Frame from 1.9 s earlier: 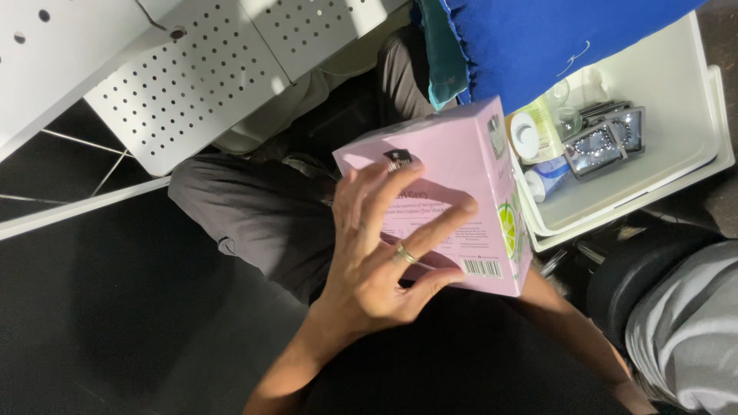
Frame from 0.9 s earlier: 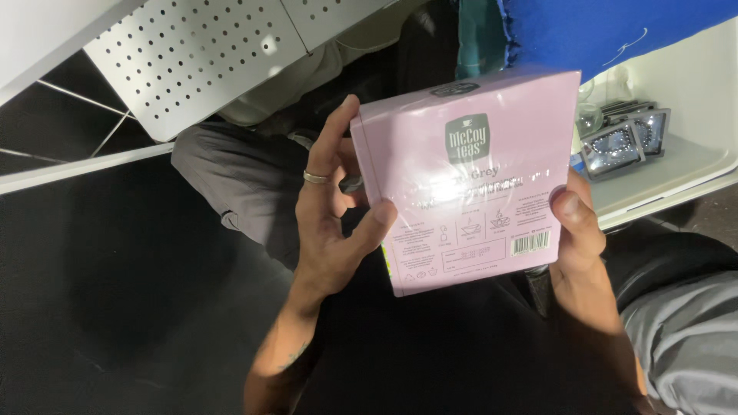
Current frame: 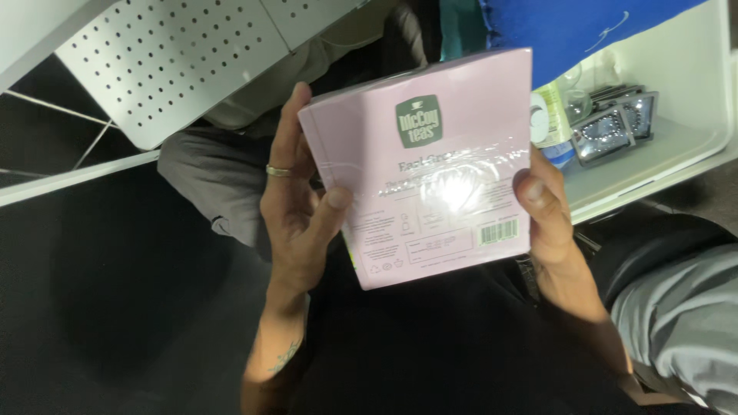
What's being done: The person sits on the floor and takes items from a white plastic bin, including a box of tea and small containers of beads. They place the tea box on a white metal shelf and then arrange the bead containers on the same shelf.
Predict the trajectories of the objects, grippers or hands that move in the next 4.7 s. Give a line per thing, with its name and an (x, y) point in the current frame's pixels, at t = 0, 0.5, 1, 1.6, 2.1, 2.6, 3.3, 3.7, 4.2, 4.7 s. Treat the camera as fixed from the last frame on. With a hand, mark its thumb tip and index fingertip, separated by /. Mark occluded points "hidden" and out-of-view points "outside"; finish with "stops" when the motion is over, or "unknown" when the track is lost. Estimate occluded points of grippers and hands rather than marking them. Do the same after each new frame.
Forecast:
pink Earl Grey tea box: (427, 171) (417, 167) (406, 159) (407, 152) (412, 153) (411, 153) (407, 150) (398, 150) (388, 144) (399, 141)
left hand: (343, 193)/(297, 102) (334, 181)/(292, 101) (320, 175)/(279, 96) (322, 170)/(281, 93) (329, 176)/(287, 97) (325, 172)/(290, 94) (317, 165)/(285, 94) (317, 168)/(281, 93) (317, 192)/(287, 112) (339, 214)/(299, 129)
right hand: (526, 194)/(479, 142) (524, 188)/(484, 123) (519, 173)/(484, 106) (521, 161)/(471, 115) (493, 191)/(468, 153) (489, 192)/(466, 148) (483, 189)/(458, 143) (469, 183)/(448, 115) (454, 172)/(457, 94) (464, 177)/(447, 113)

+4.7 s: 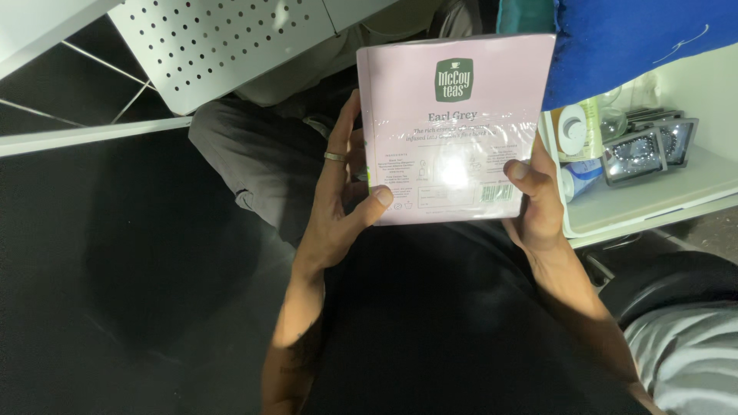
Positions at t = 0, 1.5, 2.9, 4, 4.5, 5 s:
pink Earl Grey tea box: (452, 130) (438, 127) (410, 126) (418, 126) (419, 123) (427, 124)
left hand: (389, 196)/(353, 106) (368, 177)/(349, 108) (342, 164)/(326, 105) (362, 194)/(334, 109) (362, 189)/(333, 106) (365, 179)/(337, 104)
right hand: (511, 175)/(499, 109) (492, 167)/(510, 91) (492, 147)/(469, 93) (495, 140)/(470, 95) (500, 137)/(472, 91) (508, 141)/(477, 94)

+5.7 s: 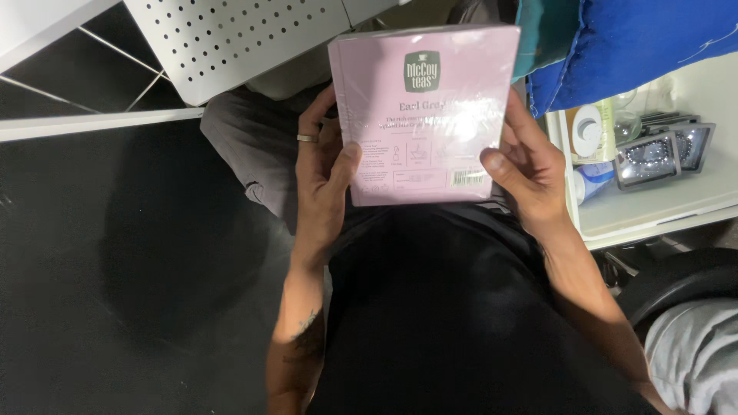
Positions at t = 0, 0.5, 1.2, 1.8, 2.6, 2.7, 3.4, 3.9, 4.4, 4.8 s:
pink Earl Grey tea box: (422, 115) (437, 113) (471, 141) hidden hidden hidden hidden hidden hidden hidden
left hand: (357, 156)/(337, 94) (404, 190)/(367, 107) (415, 165)/(409, 107) unknown
right hand: (489, 162)/(506, 92) (487, 157)/(501, 79) (498, 199)/(473, 189) outside unknown

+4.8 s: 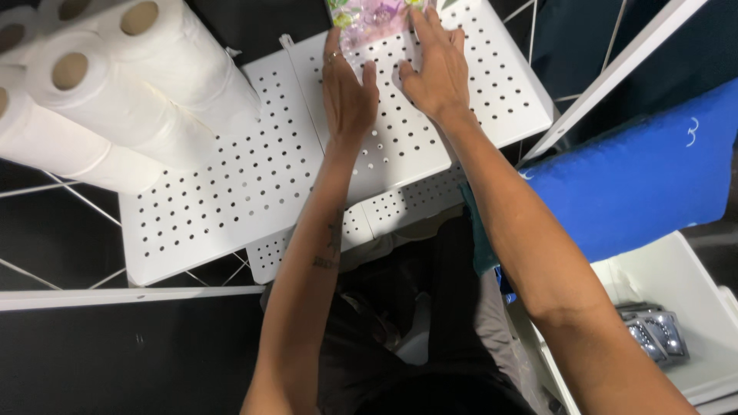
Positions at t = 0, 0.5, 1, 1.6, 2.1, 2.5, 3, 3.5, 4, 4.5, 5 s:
pink Earl Grey tea box: (375, 16) outside outside stops
left hand: (368, 60)/(338, 25) (375, 63)/(335, 16) (379, 80)/(340, 39) (376, 86)/(341, 46) (375, 88)/(339, 47) (377, 89)/(340, 46) (376, 91)/(340, 46) (378, 93)/(342, 47) (376, 95)/(340, 47) (391, 121)/(380, 68) (488, 287)/(506, 258)
right hand: (406, 69)/(412, 6) (401, 67)/(411, 5) (405, 82)/(414, 30) (406, 85)/(413, 34) (407, 85)/(413, 36) (407, 84)/(413, 34) (407, 83)/(413, 33) (405, 84)/(411, 34) (403, 84)/(408, 38) (407, 102)/(399, 83) (467, 275)/(458, 266)

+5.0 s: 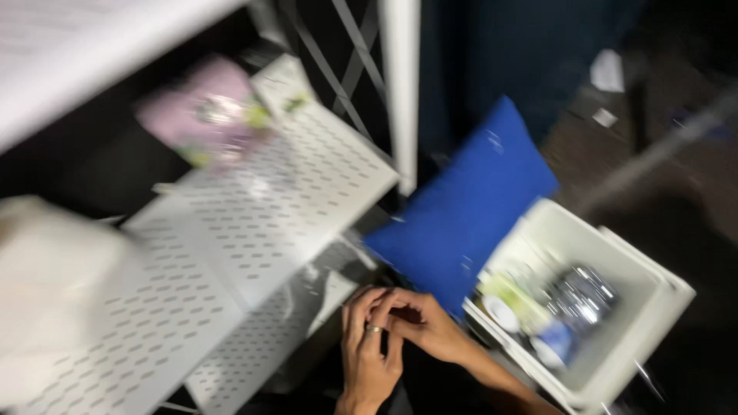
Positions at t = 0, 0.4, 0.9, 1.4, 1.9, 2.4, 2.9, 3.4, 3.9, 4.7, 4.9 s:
gray framed case with black bead bracelet: (573, 307) (573, 307) (573, 307) (590, 314) (568, 299) (523, 287) (469, 308) (434, 327) (427, 337) (415, 329) (396, 311)
left hand: (394, 325)/(396, 298) (488, 377)/(495, 357) (547, 362)/(547, 346) (555, 400)/(558, 374) (548, 356)/(551, 322) (499, 337)/(498, 319) (440, 356)/(441, 340) (413, 370)/(416, 362) (403, 372)/(397, 354) (401, 368)/(394, 350) (374, 344)/(370, 325)
right hand: (383, 325)/(374, 321) (475, 379)/(461, 362) (569, 321)/(575, 302) (590, 333)/(598, 318) (572, 337)/(570, 319) (545, 345)/(541, 318) (490, 358)/(483, 324) (481, 364)/(477, 344) (470, 346)/(459, 322) (445, 361)/(446, 353) (433, 342)/(437, 336)

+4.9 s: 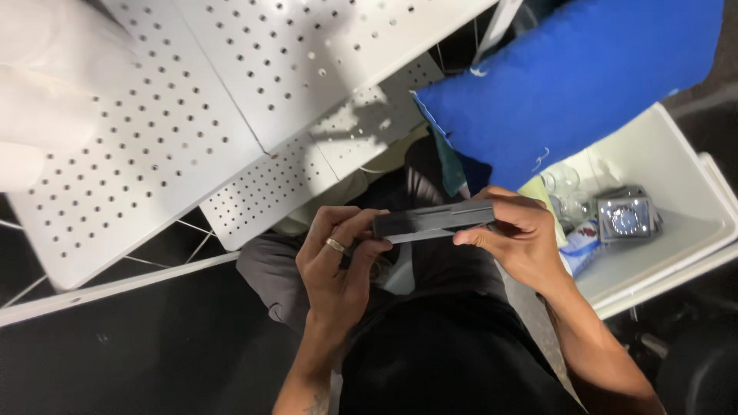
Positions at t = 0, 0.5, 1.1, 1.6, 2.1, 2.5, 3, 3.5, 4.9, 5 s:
gray framed case with black bead bracelet: (434, 220) (415, 202) (342, 3) outside outside outside outside outside outside outside
left hand: (382, 236)/(381, 212) (370, 229)/(353, 197) (312, 53)/(308, 55) outside/(269, 7) outside outside outside outside outside outside
right hand: (454, 242)/(461, 236) (473, 214)/(478, 180) (393, 14)/outside outside outside outside outside outside outside outside

